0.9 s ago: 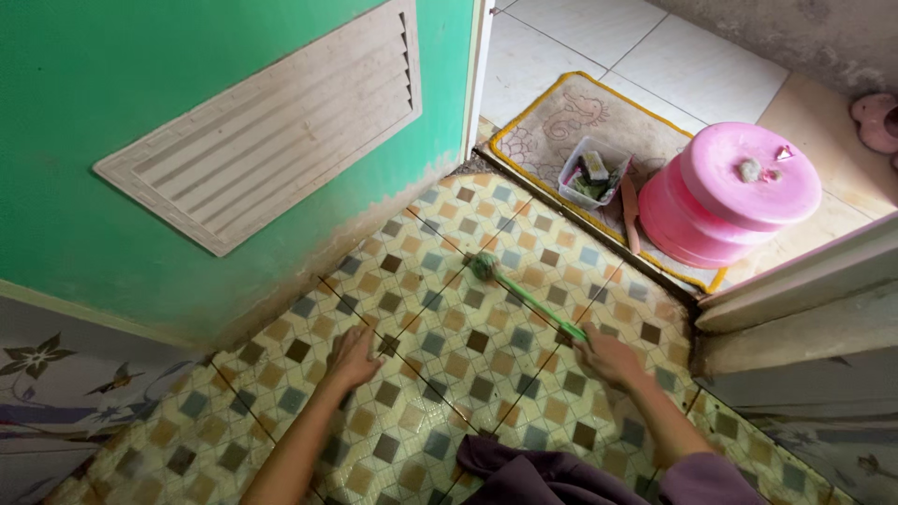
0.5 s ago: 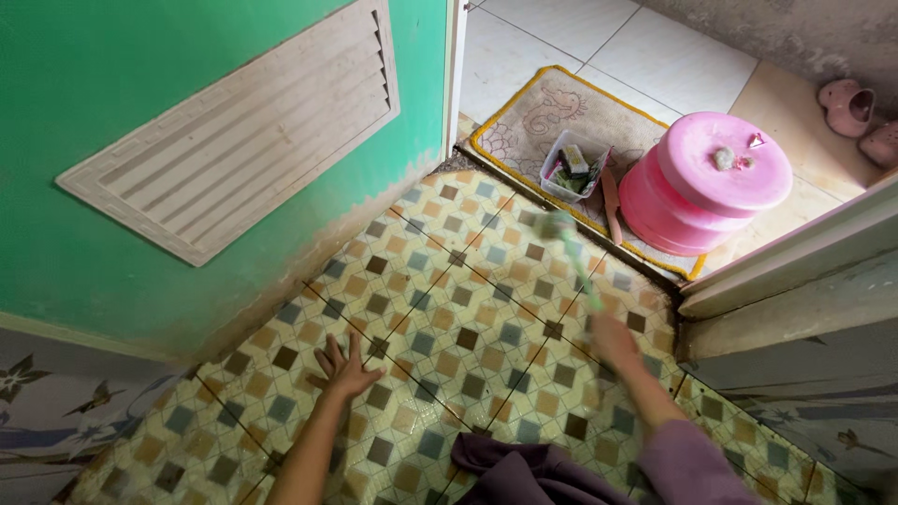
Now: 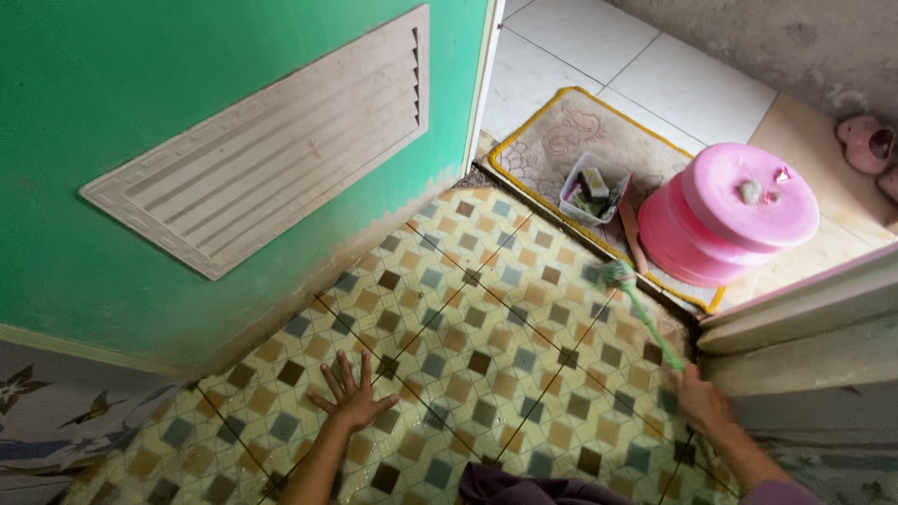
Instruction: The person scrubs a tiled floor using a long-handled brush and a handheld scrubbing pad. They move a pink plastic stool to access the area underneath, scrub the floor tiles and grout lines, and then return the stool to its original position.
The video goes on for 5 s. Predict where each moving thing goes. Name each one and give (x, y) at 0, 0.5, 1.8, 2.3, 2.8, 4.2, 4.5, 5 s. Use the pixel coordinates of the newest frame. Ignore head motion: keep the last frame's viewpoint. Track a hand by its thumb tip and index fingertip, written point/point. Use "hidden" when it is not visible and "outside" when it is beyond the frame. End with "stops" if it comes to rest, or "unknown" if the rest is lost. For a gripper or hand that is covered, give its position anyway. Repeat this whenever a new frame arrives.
green long-handled scrub brush: (647, 317) (438, 306) (418, 277) (459, 281) (395, 416) (461, 391) (545, 322) (435, 390)
left hand: (401, 401)/(364, 353) (398, 401)/(361, 353) (329, 467)/(304, 396) (331, 463)/(295, 396) (331, 462)/(304, 403) (338, 459)/(325, 394) (346, 454)/(340, 394) (359, 430)/(354, 382)
right hand: (664, 366)/(677, 371) (479, 349)/(488, 353) (419, 323)/(428, 315) (482, 335)/(490, 330) (458, 434)/(464, 416) (506, 442)/(503, 427) (570, 374)/(580, 374) (487, 430)/(493, 421)

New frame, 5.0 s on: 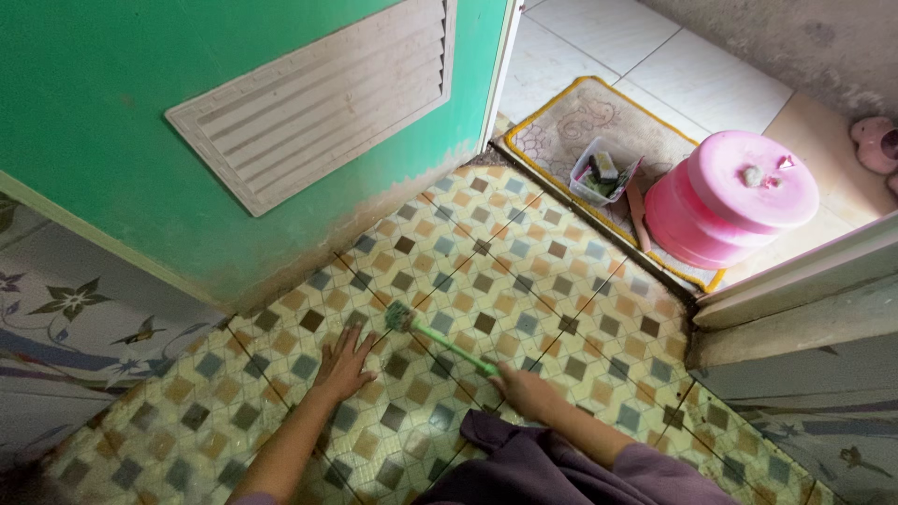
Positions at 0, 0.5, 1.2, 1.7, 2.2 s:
green long-handled scrub brush: (445, 342) (599, 316) (634, 332) (575, 330) (486, 422)
left hand: (373, 376)/(371, 332) (387, 366)/(388, 327) (390, 360)/(392, 325) (396, 361)/(403, 327) (395, 366)/(408, 333)
right hand: (490, 379)/(496, 375) (599, 358)/(601, 372) (634, 382)/(636, 387) (602, 385)/(604, 396) (549, 442)/(554, 441)

